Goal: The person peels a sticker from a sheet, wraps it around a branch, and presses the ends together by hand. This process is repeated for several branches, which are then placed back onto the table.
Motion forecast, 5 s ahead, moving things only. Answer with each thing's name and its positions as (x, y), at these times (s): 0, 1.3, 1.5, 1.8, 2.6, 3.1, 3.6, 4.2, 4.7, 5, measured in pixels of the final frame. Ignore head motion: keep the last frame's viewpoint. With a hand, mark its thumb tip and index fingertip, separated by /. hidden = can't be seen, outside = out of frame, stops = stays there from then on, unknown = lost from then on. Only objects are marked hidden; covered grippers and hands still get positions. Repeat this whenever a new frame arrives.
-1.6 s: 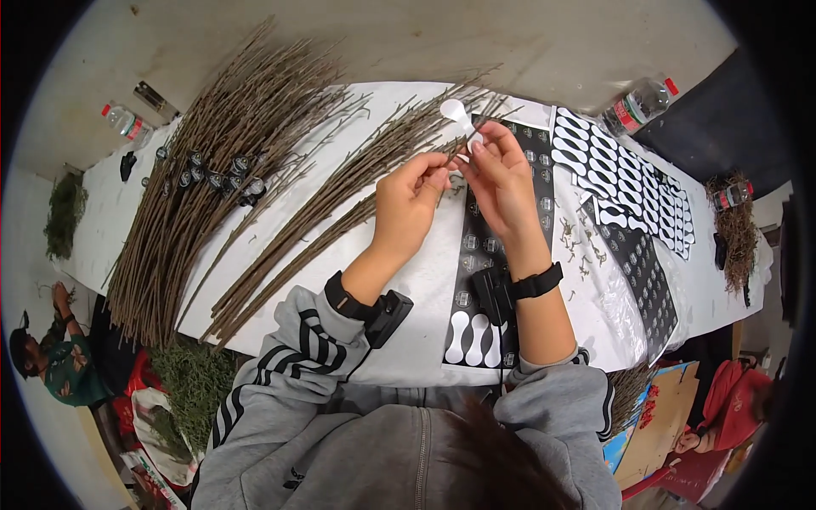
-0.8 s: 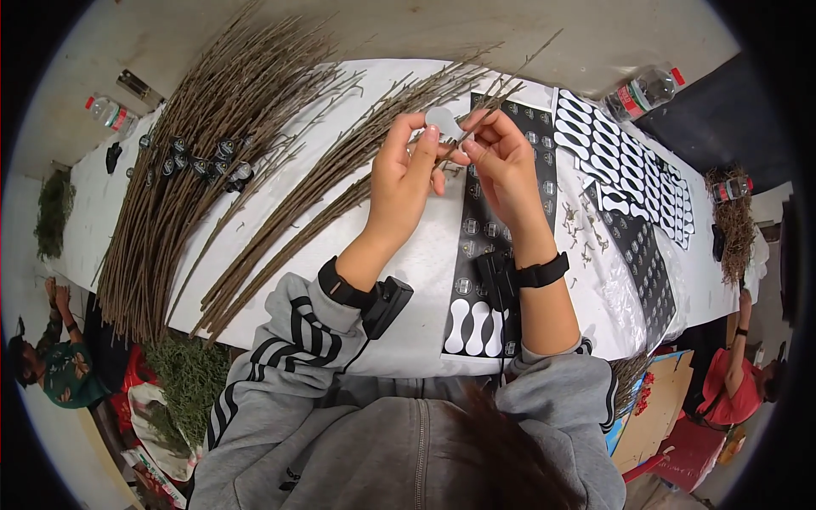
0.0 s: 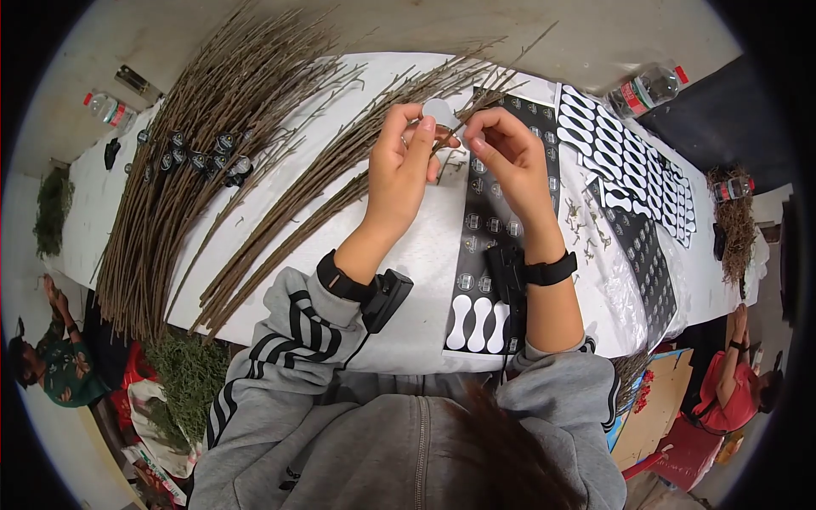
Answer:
thin brown branch: (455, 134) (454, 136) (455, 148) (468, 163) (460, 196) (464, 201) stops
black and white sticker: (444, 117) (442, 118) (450, 123) (466, 131) (468, 177) stops
left hand: (429, 120)/(433, 119) (425, 120)/(432, 118) (435, 123)/(441, 123) (455, 135)/(461, 135) (460, 179)/(460, 181) (460, 175)/(463, 176) (452, 176)/(454, 177) stops
right hand: (470, 142)/(473, 133) (476, 144)/(470, 133) (496, 158)/(483, 145) (507, 155)/(492, 144) (482, 195)/(471, 188) (485, 197)/(473, 188) (487, 199)/(473, 184) (485, 192)/(486, 188) stops

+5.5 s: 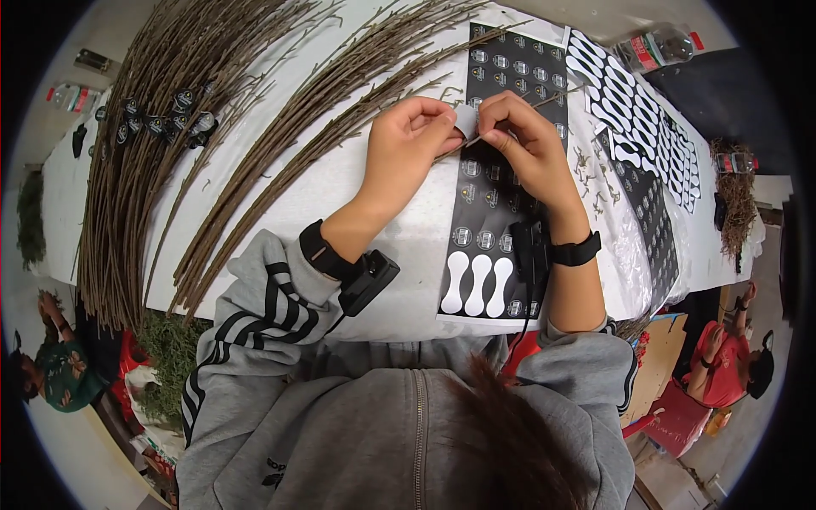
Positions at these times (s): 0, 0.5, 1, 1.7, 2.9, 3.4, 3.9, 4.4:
black and white sticker: (467, 124) (477, 137) (476, 140) (470, 127) stops
left hand: (448, 113)/(454, 112) (465, 121)/(463, 120) (462, 119)/(464, 121) (456, 117)/(458, 115) (444, 121)/(457, 125) (444, 117)/(459, 120) (449, 113)/(461, 119) (455, 115)/(460, 121)
right hand: (487, 136)/(489, 131) (504, 164)/(503, 155) (510, 172)/(507, 161) (487, 133)/(488, 129) (479, 121)/(483, 117) (479, 122)/(482, 119) (478, 121)/(483, 116) (482, 128)/(484, 123)

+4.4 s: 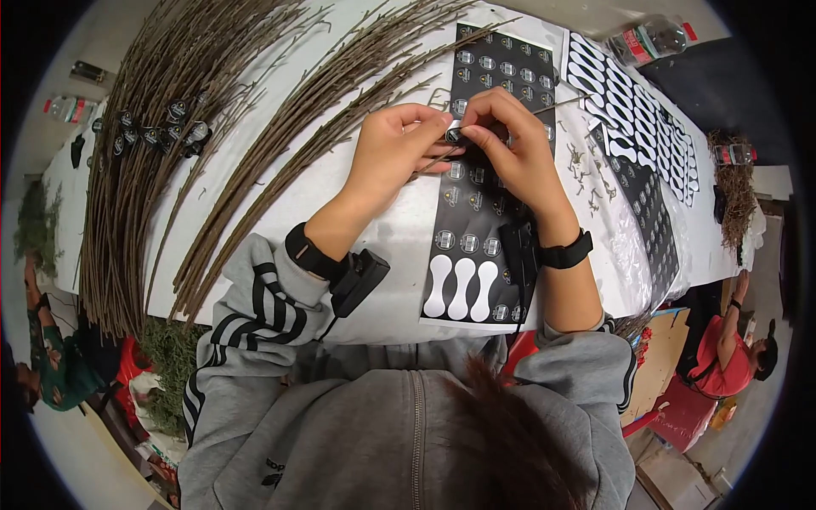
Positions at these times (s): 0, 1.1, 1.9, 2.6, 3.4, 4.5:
thin brown branch: (444, 157) (455, 155) (451, 152) (442, 115) (433, 138) (435, 157)
black and white sticker: (455, 131) (460, 132) (486, 140) (483, 133) (464, 139) (475, 135)
left hand: (444, 117)/(450, 123) (450, 132)/(456, 122) (441, 165)/(451, 167) (447, 146)/(445, 143) (443, 157)/(437, 159) (434, 183)/(436, 178)
right hand: (471, 129)/(473, 124) (472, 124)/(472, 115) (505, 139)/(497, 133) (519, 123)/(511, 123) (471, 145)/(472, 166) (491, 128)/(466, 144)

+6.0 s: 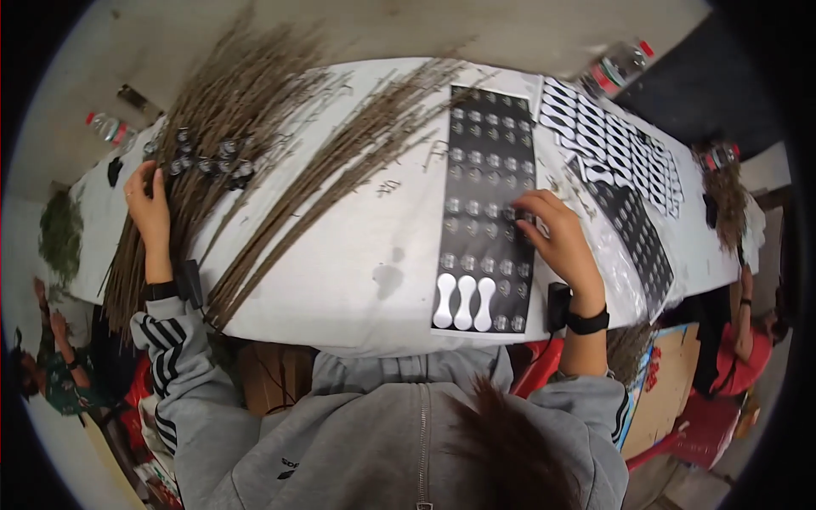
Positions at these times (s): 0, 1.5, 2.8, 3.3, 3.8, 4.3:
black and white sticker: hidden (503, 274) (496, 283) (502, 273) (573, 203) (484, 130)
left hand: (159, 171)/(153, 162) (482, 282)/(490, 265) (482, 294)/(482, 277) (464, 318)/(470, 305) (472, 273)/(496, 238) (368, 165)/(366, 152)
right hand: (526, 219)/(524, 204) (507, 285)/(515, 272) (508, 282)/(510, 278) (516, 264)/(519, 263) (585, 207)/(579, 201) (514, 114)/(494, 108)

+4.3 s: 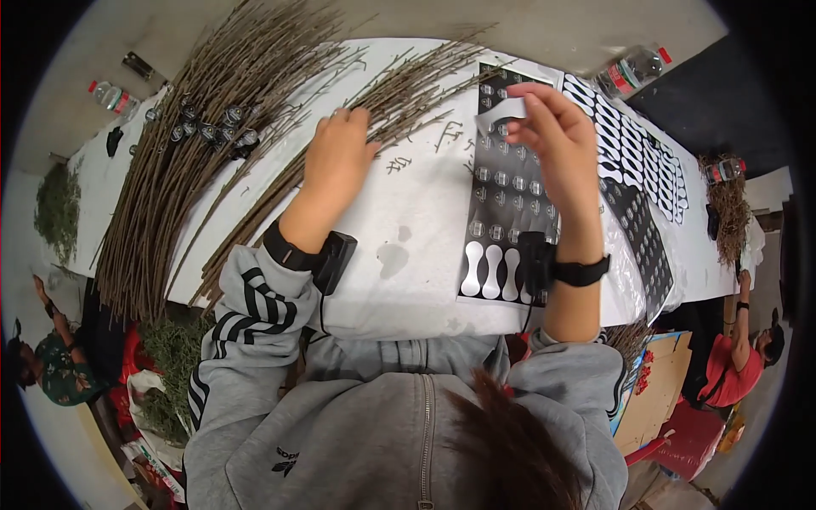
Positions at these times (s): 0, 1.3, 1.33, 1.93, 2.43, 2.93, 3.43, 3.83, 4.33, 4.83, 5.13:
black and white sticker: (500, 112) (533, 85) (533, 87) (456, 107) (440, 122) (430, 123) (450, 141) (457, 148) (452, 149) stops
thin brown branch: (354, 150) (432, 142) (438, 141) (456, 138) (441, 143) (432, 138) (446, 158) (451, 166) (447, 170) stops
left hand: (376, 141)/(376, 127) (415, 141)/(428, 128) (420, 144)/(433, 131) (443, 153)/(449, 133) (426, 124)/(432, 120) (414, 121)/(417, 123) (432, 134)/(432, 140) (445, 143)/(443, 144) (439, 144)/(443, 147) (437, 141)/(442, 145) (433, 140)/(440, 147)
right hand: (532, 99)/(511, 91) (534, 108)/(537, 93) (532, 109)/(534, 95) (482, 119)/(484, 103) (462, 135)/(466, 124) (455, 143)/(461, 130) (491, 178)/(476, 160) (489, 171)/(472, 161) (471, 157)/(464, 148) (460, 145)/(461, 141) (461, 141)/(462, 137)

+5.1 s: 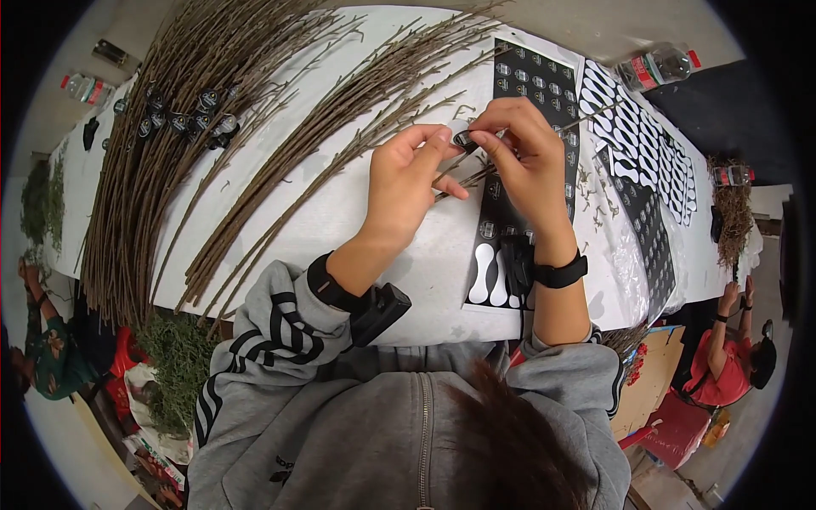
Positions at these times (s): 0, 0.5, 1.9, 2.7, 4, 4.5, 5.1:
left hand: (445, 129)/(451, 135) (447, 130)/(454, 135) (446, 126)/(446, 130) (442, 130)/(447, 134) (441, 129)/(451, 133) (464, 148)/(465, 132) (448, 132)/(456, 123)
right hand: (479, 132)/(480, 128) (477, 134)/(478, 130) (487, 165)/(495, 160) (469, 129)/(471, 127) (468, 129)/(471, 123) (471, 126)/(471, 117) (480, 128)/(476, 123)

